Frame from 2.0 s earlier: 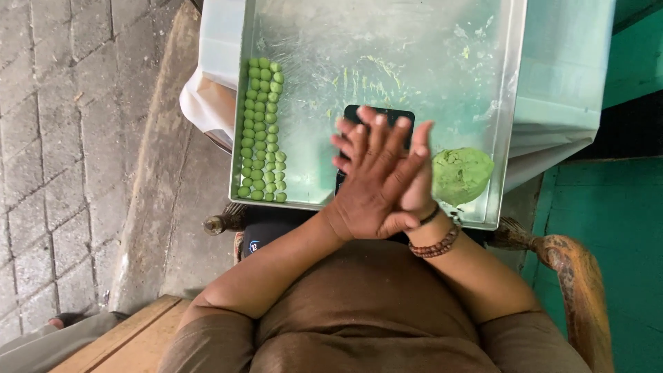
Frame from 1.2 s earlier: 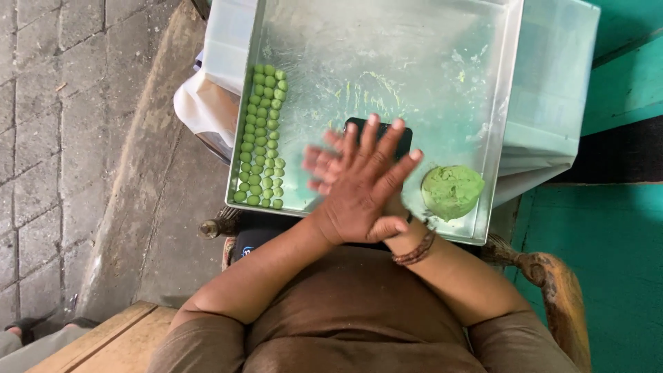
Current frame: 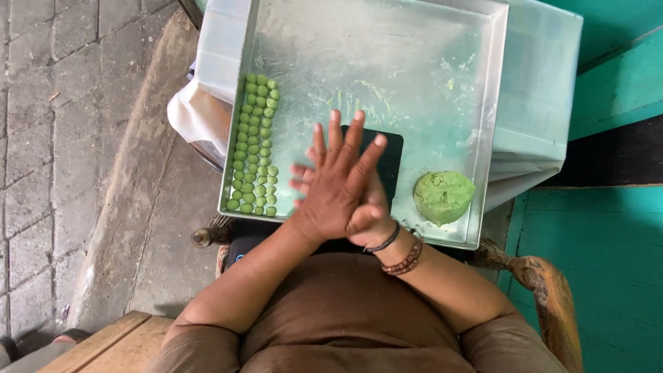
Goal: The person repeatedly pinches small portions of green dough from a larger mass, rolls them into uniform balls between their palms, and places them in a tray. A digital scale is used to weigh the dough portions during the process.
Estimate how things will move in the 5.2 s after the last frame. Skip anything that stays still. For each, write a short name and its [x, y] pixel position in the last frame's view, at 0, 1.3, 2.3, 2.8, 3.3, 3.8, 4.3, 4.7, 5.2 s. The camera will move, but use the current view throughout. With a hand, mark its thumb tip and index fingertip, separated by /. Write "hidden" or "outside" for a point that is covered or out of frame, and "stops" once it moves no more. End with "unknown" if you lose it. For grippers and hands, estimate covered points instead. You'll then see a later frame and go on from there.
small green dough ball: hidden hidden [299, 158] [276, 169] [278, 159] stops
large green dough lump: [443, 197] [443, 197] [443, 197] [443, 197] [443, 197] [443, 195] [445, 197] [441, 193] [445, 180]
left hand: [387, 217]/[386, 136] [394, 229]/[394, 149] [264, 96]/[249, 74] [255, 93]/[242, 80] [254, 93]/[242, 82] [253, 93]/[243, 82] [254, 94]/[244, 82] [255, 93]/[245, 82] [256, 98]/[247, 87]
right hand: [405, 132]/[338, 113] [383, 138]/[315, 122] [295, 162]/[290, 157] [274, 160]/[273, 160] [339, 146]/[337, 139] [441, 203]/[456, 195] [464, 205]/[456, 198] [453, 202]/[447, 198] [458, 187]/[459, 170]

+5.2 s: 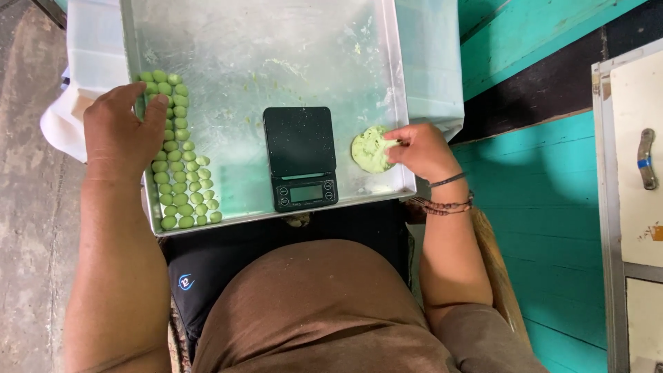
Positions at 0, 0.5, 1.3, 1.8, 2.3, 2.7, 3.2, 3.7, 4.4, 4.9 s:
small green dough piece: [392, 144] [393, 140] [350, 137] [313, 152] [313, 149] hidden hidden hidden hidden hidden
left hand: [159, 96]/[143, 85] [164, 95]/[146, 86] [163, 97]/[145, 87] [165, 96]/[147, 86] [168, 93]/[150, 81] [297, 138]/[306, 107] [384, 198]/[380, 121] [419, 215]/[426, 126] [374, 191]/[371, 106] [390, 203]/[388, 122]
right hand: [386, 153]/[383, 138] [396, 144]/[390, 142] [357, 134]/[349, 128] [320, 150]/[310, 146] [319, 149]/[311, 145] [279, 163]/[282, 165] [387, 137]/[342, 85] [394, 110]/[325, 74] [405, 120]/[344, 85] [386, 109]/[323, 81]

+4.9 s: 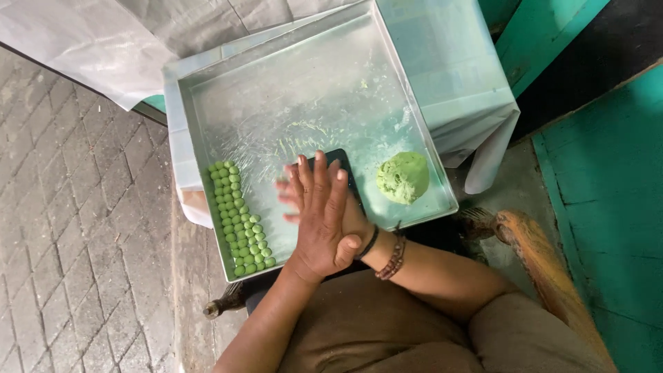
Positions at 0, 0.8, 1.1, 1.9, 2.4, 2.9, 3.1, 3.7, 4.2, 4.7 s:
left hand: [361, 243]/[344, 167] [350, 228]/[326, 162] [351, 225]/[327, 161] [341, 219]/[312, 160] [338, 216]/[313, 160] [334, 214]/[322, 163] [332, 215]/[325, 166] stops
right hand: [352, 152]/[295, 146] [333, 162]/[290, 168] [333, 155]/[287, 160] [321, 156]/[279, 166] [317, 156]/[278, 165] [306, 166]/[279, 174] [304, 168]/[278, 176] [313, 160]/[276, 175] [314, 162]/[280, 178] [310, 163]/[282, 177]

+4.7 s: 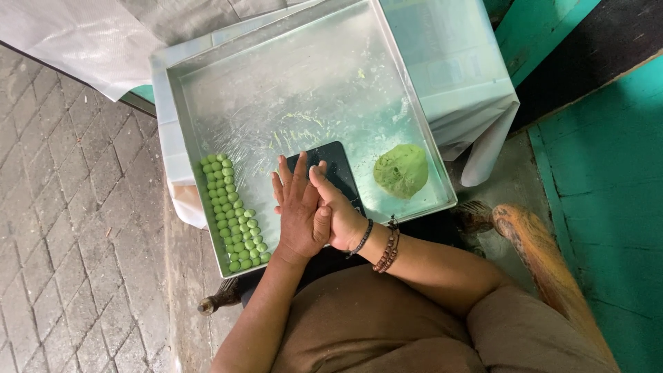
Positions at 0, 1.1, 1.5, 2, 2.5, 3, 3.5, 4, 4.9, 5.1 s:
left hand: [330, 209]/[323, 161] [325, 204]/[327, 168] [324, 200]/[327, 170] [327, 201]/[327, 166] [332, 211]/[312, 159] [341, 223]/[313, 163] [332, 220]/[308, 161] [339, 224]/[316, 163] [339, 221]/[314, 162] [336, 218]/[312, 162]
right hand: [304, 156]/[275, 171] [300, 165]/[283, 178] [299, 175]/[289, 181] [306, 159]/[288, 173] [329, 149]/[286, 157] [327, 163]/[281, 172] [318, 158]/[275, 167] [328, 150]/[281, 161] [315, 159]/[276, 175] [322, 148]/[279, 162]

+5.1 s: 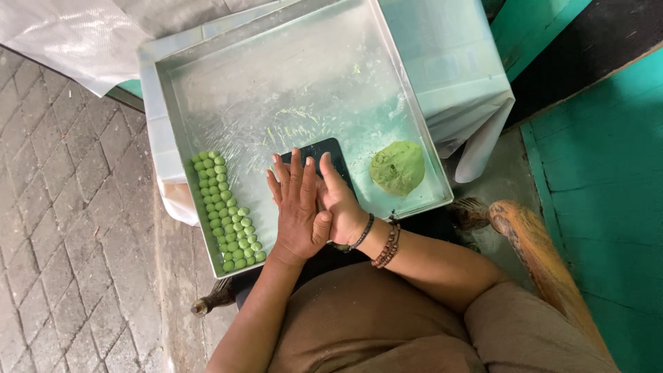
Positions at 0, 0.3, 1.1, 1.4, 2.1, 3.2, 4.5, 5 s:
left hand: [334, 216]/[309, 158] [329, 212]/[302, 155] [316, 202]/[316, 163] [315, 202]/[317, 165] [312, 199]/[321, 169] [308, 203]/[297, 158] [326, 217]/[303, 156] [337, 223]/[316, 161]
right hand: [319, 144]/[274, 159] [312, 152]/[271, 168] [294, 165]/[276, 176] [289, 176]/[280, 181] [292, 179]/[288, 183] [299, 166]/[271, 178] [320, 149]/[269, 163] [321, 150]/[274, 162]

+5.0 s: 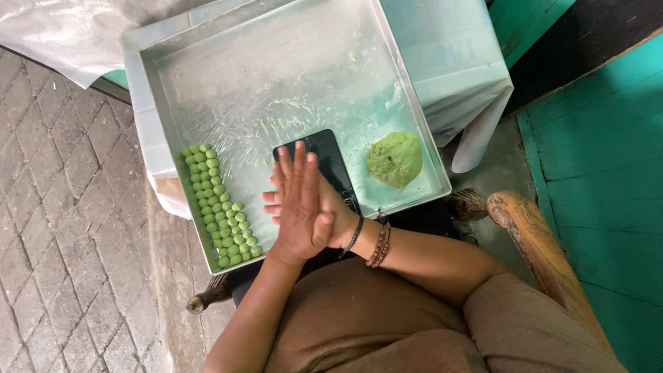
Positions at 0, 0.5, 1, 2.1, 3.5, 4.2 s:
left hand: [334, 217]/[312, 154] [319, 205]/[290, 147] [333, 213]/[310, 152] [326, 208]/[303, 150] [315, 191]/[323, 161] [318, 198]/[313, 156]
right hand: [317, 143]/[268, 155] [312, 143]/[263, 158] [323, 145]/[273, 158] [317, 150]/[274, 159] [295, 165]/[286, 171] [306, 148]/[278, 159]

